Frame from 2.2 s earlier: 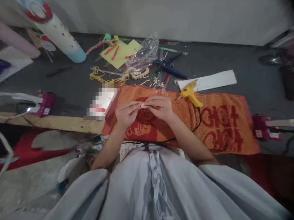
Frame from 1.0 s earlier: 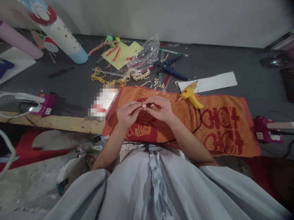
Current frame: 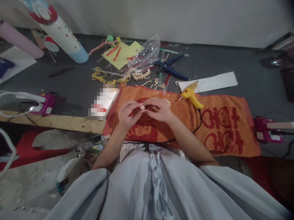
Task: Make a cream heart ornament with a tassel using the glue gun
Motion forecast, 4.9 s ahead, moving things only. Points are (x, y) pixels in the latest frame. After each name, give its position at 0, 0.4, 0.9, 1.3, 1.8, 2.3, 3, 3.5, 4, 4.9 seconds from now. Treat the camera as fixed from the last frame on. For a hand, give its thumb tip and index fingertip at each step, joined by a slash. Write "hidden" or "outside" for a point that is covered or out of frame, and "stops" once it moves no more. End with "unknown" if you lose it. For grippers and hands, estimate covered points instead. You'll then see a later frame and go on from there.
small bundle of cream cord pieces: (142, 108) (143, 107) (143, 108) (143, 107) (144, 109) (145, 110) (144, 110) (146, 109) (148, 106) (168, 66)
left hand: (144, 110)/(142, 105) (143, 111)/(143, 104) (142, 110)/(142, 104) (143, 110)/(141, 107) (145, 111)/(143, 111) (146, 113)/(143, 111) (146, 113)/(144, 112) (146, 111)/(145, 110) (146, 108)/(148, 101) (139, 48)/(139, 52)
right hand: (143, 111)/(142, 109) (144, 110)/(142, 108) (143, 110)/(141, 109) (144, 110)/(141, 106) (144, 112)/(144, 110) (144, 113)/(146, 112) (143, 112)/(147, 112) (145, 112)/(147, 111) (146, 108)/(147, 105) (166, 66)/(167, 63)

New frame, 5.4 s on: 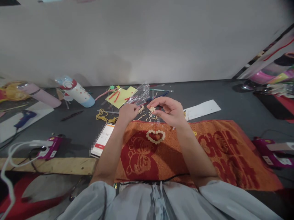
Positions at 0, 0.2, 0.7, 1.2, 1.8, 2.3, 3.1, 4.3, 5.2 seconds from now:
small bundle of cream cord pieces: (153, 109) (153, 108) (151, 109) (150, 109) (148, 110) (146, 110) (145, 113) (151, 112) (152, 114)
left hand: (139, 108)/(138, 111) (142, 109)/(144, 100) (156, 117)/(149, 119) (151, 112)/(147, 108) (148, 112)/(148, 109) (146, 111)/(146, 109) (146, 114)/(145, 112) (152, 113)/(148, 111) (152, 118)/(150, 115)
right hand: (151, 112)/(152, 108) (152, 111)/(152, 107) (150, 113)/(149, 109) (150, 109)/(145, 106) (149, 111)/(148, 111) (155, 106)/(153, 110) (173, 102)/(170, 92) (151, 114)/(147, 111) (152, 115)/(147, 117)

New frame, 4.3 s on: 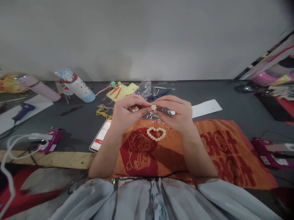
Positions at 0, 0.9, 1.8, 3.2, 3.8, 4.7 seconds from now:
small bundle of cream cord pieces: (154, 108) (155, 110) (156, 108) (140, 120) (138, 121) (145, 125)
left hand: (156, 109)/(151, 107) (155, 114)/(153, 110) (153, 111)/(154, 105) (124, 137)/(120, 131) (137, 126)/(139, 129) (144, 129)/(144, 119)
right hand: (154, 110)/(150, 107) (155, 111)/(150, 112) (156, 112)/(151, 110) (142, 122)/(143, 124) (140, 125)/(136, 126) (147, 129)/(144, 125)

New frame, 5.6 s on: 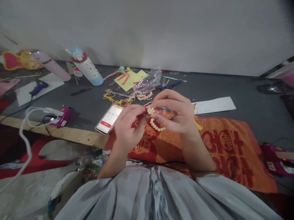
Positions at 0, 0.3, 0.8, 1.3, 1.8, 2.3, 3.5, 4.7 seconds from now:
small bundle of cream cord pieces: (151, 111) (151, 112) (149, 112) (148, 111) (148, 111) (149, 113) (148, 112) (145, 114)
left hand: (148, 115)/(149, 112) (149, 116)/(149, 111) (146, 117)/(145, 111) (147, 115)/(144, 108) (145, 115)/(143, 110) (146, 116)/(142, 110) (145, 115)/(150, 116) (143, 119)/(140, 112)

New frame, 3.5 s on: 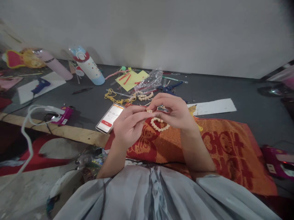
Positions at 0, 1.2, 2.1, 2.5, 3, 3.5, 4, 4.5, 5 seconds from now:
small bundle of cream cord pieces: (150, 111) (147, 114) (156, 132) (159, 137) (161, 141) (163, 143) (162, 141) (162, 139) (162, 134)
left hand: (146, 115)/(151, 116) (144, 118)/(141, 111) (155, 135)/(151, 128) (160, 140)/(160, 135) (162, 144)/(162, 140) (162, 145)/(165, 142) (162, 145)/(162, 139) (160, 141)/(159, 133) (160, 136)/(160, 135)
right hand: (150, 115)/(149, 113) (147, 117)/(145, 113) (157, 134)/(157, 133) (161, 138)/(161, 139) (162, 142)/(163, 144) (163, 144)/(163, 144) (163, 143)/(162, 143) (162, 142)/(162, 140) (163, 137)/(162, 134)

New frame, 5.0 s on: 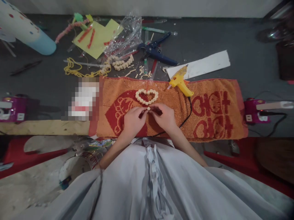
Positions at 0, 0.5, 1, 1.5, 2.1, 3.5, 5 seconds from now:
small bundle of cream cord pieces: (149, 109) (149, 110) (148, 110) (143, 110) (138, 87) (136, 87) hidden
left hand: (147, 111)/(147, 110) (146, 112)/(147, 112) (147, 113)/(147, 111) (142, 113)/(142, 109) (138, 91)/(138, 88) (137, 89)/(136, 88) (123, 83)/(123, 82)
right hand: (150, 112)/(148, 108) (149, 112)/(148, 108) (151, 112)/(149, 110) (155, 110)/(152, 107) (156, 110)/(151, 108) (161, 99)/(156, 100) (129, 75)/(131, 78)

